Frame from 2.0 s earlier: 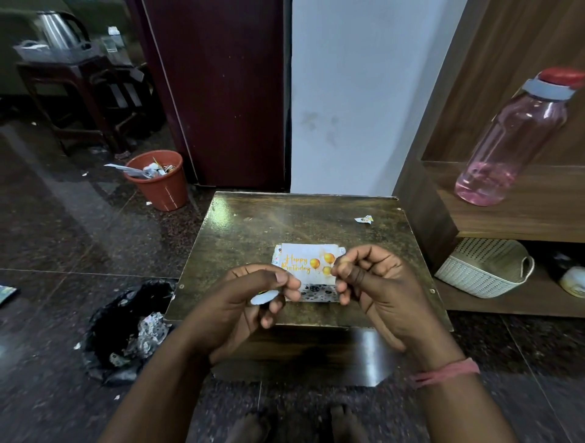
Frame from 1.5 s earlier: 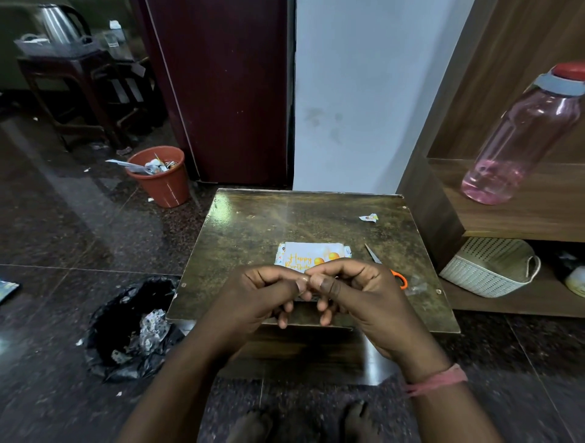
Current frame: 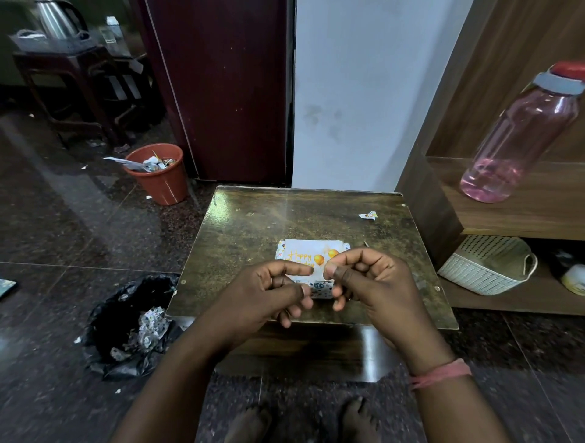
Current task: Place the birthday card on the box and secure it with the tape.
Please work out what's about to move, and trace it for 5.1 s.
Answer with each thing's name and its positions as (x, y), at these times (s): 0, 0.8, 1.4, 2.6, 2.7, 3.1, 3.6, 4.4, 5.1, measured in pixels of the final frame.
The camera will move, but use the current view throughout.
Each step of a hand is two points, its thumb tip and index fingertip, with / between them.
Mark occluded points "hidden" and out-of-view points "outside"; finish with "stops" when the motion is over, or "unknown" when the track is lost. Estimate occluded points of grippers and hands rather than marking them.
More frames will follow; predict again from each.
small roll of clear tape: hidden (277, 300) (279, 290) (275, 278) (272, 277) (273, 278) (271, 278) (277, 282) (276, 281)
orange-handled scissors: hidden (382, 268) (384, 270) (316, 287) (317, 287) (317, 291) (314, 290) (314, 284) (316, 278)
left hand: (303, 290)/(313, 277) (302, 280)/(315, 283) (300, 274)/(315, 272) (290, 257)/(309, 253) (288, 255)/(308, 252) (287, 256)/(308, 253) (288, 255)/(307, 255) (295, 259)/(314, 257) (294, 261)/(311, 256)
right hand: (330, 270)/(330, 269) (381, 278)/(388, 279) (383, 277)/(392, 290) (317, 319)/(310, 320) (318, 320)/(311, 321) (318, 321)/(313, 326) (316, 322)/(312, 323) (317, 311)/(319, 319) (314, 308)/(313, 312)

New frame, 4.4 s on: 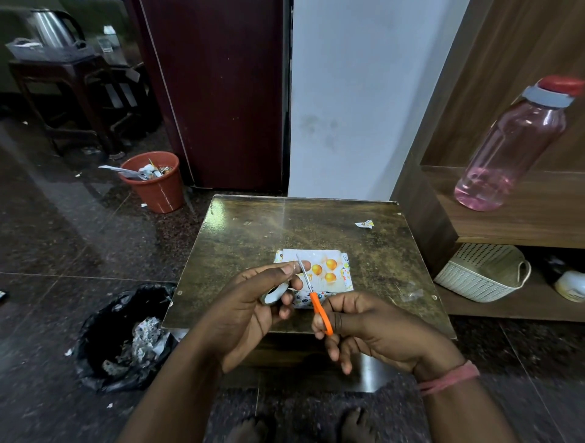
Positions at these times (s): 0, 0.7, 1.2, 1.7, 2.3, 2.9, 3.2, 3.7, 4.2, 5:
small roll of clear tape: (275, 293) (274, 292) (276, 293) (278, 297) (288, 311) (283, 305) (282, 305) (282, 305) (282, 305) (273, 291)
orange-handled scissors: (314, 297) (315, 292) (318, 299) (377, 233) (351, 248) (391, 255) (386, 272) (395, 263) (396, 259) (423, 259)
left hand: (294, 271)/(312, 268) (293, 272)/(309, 267) (291, 274)/(307, 263) (294, 278)/(311, 267) (312, 293)/(326, 283) (304, 287)/(319, 277) (302, 287)/(319, 276) (302, 287)/(318, 277) (301, 286)/(317, 277) (282, 271)/(298, 262)
right hand: (316, 323)/(317, 331) (313, 320)/(312, 323) (315, 332)/(311, 325) (360, 255)/(358, 246) (339, 273)/(348, 251) (383, 277)/(398, 263) (384, 288)/(394, 274) (393, 282)/(403, 274) (399, 278)/(406, 263) (424, 274)/(434, 264)

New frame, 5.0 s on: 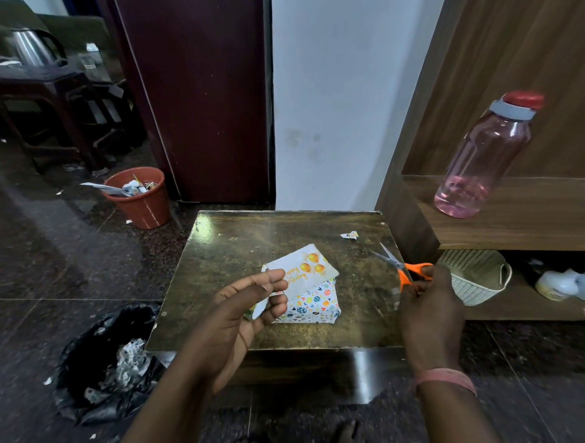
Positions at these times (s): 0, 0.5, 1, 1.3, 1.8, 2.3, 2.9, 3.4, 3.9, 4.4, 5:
small roll of clear tape: (258, 309) (256, 308) (255, 307) (255, 308) (221, 291) (225, 296) hidden hidden hidden hidden (289, 294)
orange-handled scissors: (405, 269) (399, 265) (361, 281) (369, 277) (376, 256) (342, 262) (327, 268) (330, 266) (337, 259) (325, 253) (315, 259)
white Happy Birthday card: (302, 269) (302, 269) (302, 269) (302, 269) (302, 269) (302, 269) (282, 273) (289, 280) (286, 281) (287, 276) (287, 276)
left hand: (266, 288)/(282, 277) (264, 287)/(279, 275) (264, 284)/(279, 274) (265, 286)/(281, 275) (225, 269)/(237, 257) (226, 276)/(235, 266) (260, 278)/(264, 267) (259, 282)/(264, 272) (254, 280)/(261, 268) (278, 290)/(283, 261) (301, 303)/(302, 265)
right hand: (407, 283)/(416, 273) (406, 287)/(407, 267) (364, 296)/(368, 283) (365, 290)/(373, 288) (352, 268)/(366, 261) (325, 280)/(333, 265) (322, 285)/(331, 267) (325, 284)/(336, 267) (328, 279)/(339, 262) (314, 274)/(323, 257) (296, 282)/(313, 260)

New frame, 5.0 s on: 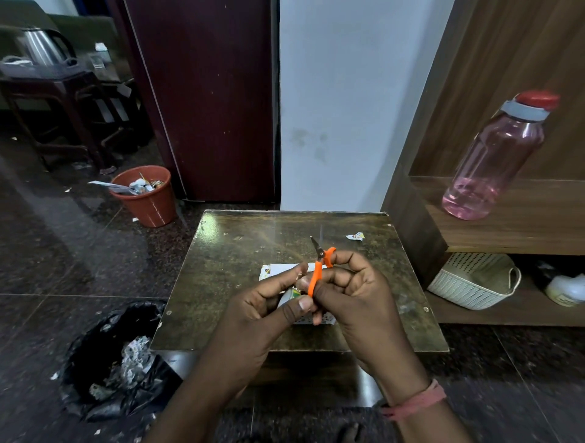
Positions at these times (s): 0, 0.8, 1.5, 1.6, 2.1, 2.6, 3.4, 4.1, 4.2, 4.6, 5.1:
small roll of clear tape: (294, 296) (274, 300) (291, 299) (288, 301) (284, 308) (260, 307) (255, 301) stops
orange-handled scissors: (321, 261) (348, 249) (335, 257) (330, 259) (321, 260) (304, 281) (287, 315) (290, 310) (291, 310) (323, 285) (387, 283)
left hand: (307, 306)/(307, 267) (304, 299)/(299, 273) (312, 304)/(318, 277) (314, 306)/(319, 278) (320, 309)/(318, 270) (285, 288)/(295, 262) (270, 276)/(293, 265) (277, 286)/(301, 273) (279, 289)/(302, 275) (274, 283)/(296, 270) (272, 280)/(296, 266)
right hand: (301, 284)/(319, 262) (318, 273)/(332, 250) (317, 277)/(336, 256) (319, 277)/(337, 257) (314, 275)/(331, 257) (291, 307)/(297, 308) (287, 351)/(286, 348) (288, 341)/(287, 346) (288, 342)/(287, 343) (309, 316)/(309, 317) (379, 300)/(386, 319)

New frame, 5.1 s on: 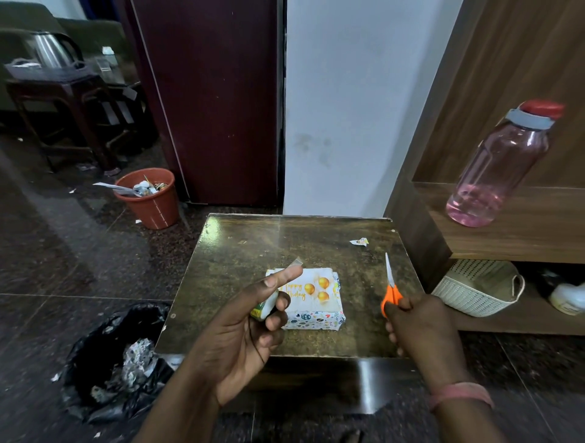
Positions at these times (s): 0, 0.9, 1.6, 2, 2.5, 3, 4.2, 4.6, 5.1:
small roll of clear tape: (265, 307) (270, 310) (284, 310) (288, 310) (291, 298) (291, 299) (295, 313) stops
orange-handled scissors: (392, 290) (377, 296) (388, 305) hidden hidden hidden hidden hidden hidden
strip of clear tape: (295, 265) (301, 268) (306, 266) (304, 264) (302, 261) (303, 264) hidden (316, 280) (314, 288)
left hand: (279, 286)/(301, 272) (286, 292)/(307, 276) (288, 289)/(311, 272) (299, 293)/(311, 280) (301, 309)/(307, 263) (306, 305)/(309, 267) (320, 319)/(319, 276) (325, 318)/(326, 285) (319, 318)/(323, 296)
right hand: (383, 306)/(390, 325) (372, 308)/(377, 331) (302, 283)/(300, 307) (304, 287)/(306, 297) (306, 306)/(297, 290) (307, 305)/(301, 294) (306, 289)/(311, 286) (314, 282)/(317, 289) (315, 284)/(319, 284)

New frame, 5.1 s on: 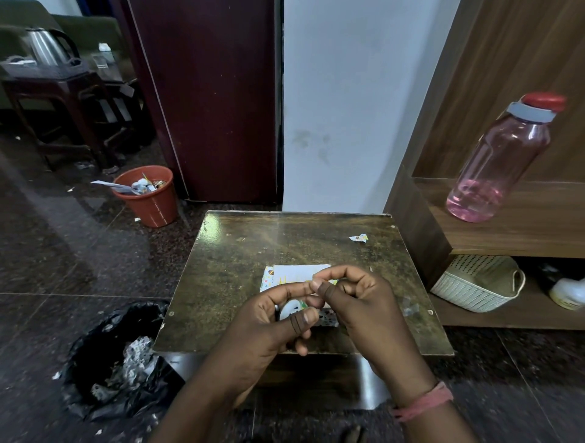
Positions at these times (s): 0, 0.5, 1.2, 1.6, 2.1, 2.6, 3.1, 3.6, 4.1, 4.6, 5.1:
small roll of clear tape: (293, 311) (292, 310) (293, 313) (295, 314) (294, 315) (295, 315) (296, 315) (294, 314) (291, 312) (275, 294) (240, 297)
strip of clear tape: (313, 285) (312, 285) (320, 284) (321, 287) (321, 287) (323, 288) (323, 288) (324, 287) (355, 284) (348, 288) (345, 277)
left hand: (317, 315)/(322, 293) (316, 314)/(324, 292) (319, 319)/(320, 291) (321, 317)/(324, 292) (322, 316)/(324, 293) (323, 318)/(326, 296) (324, 319)/(325, 294) (325, 318)/(324, 296) (318, 316)/(318, 292) (302, 297)/(301, 278) (268, 286)/(264, 282)
right hand: (314, 280)/(317, 280) (316, 286)/(315, 287) (325, 285)/(325, 289) (325, 286)/(324, 290) (324, 285)/(324, 290) (325, 284)/(324, 288) (327, 287)/(325, 289) (327, 285)/(326, 288) (357, 277)/(354, 280) (359, 269)/(355, 281) (345, 266)/(344, 274)

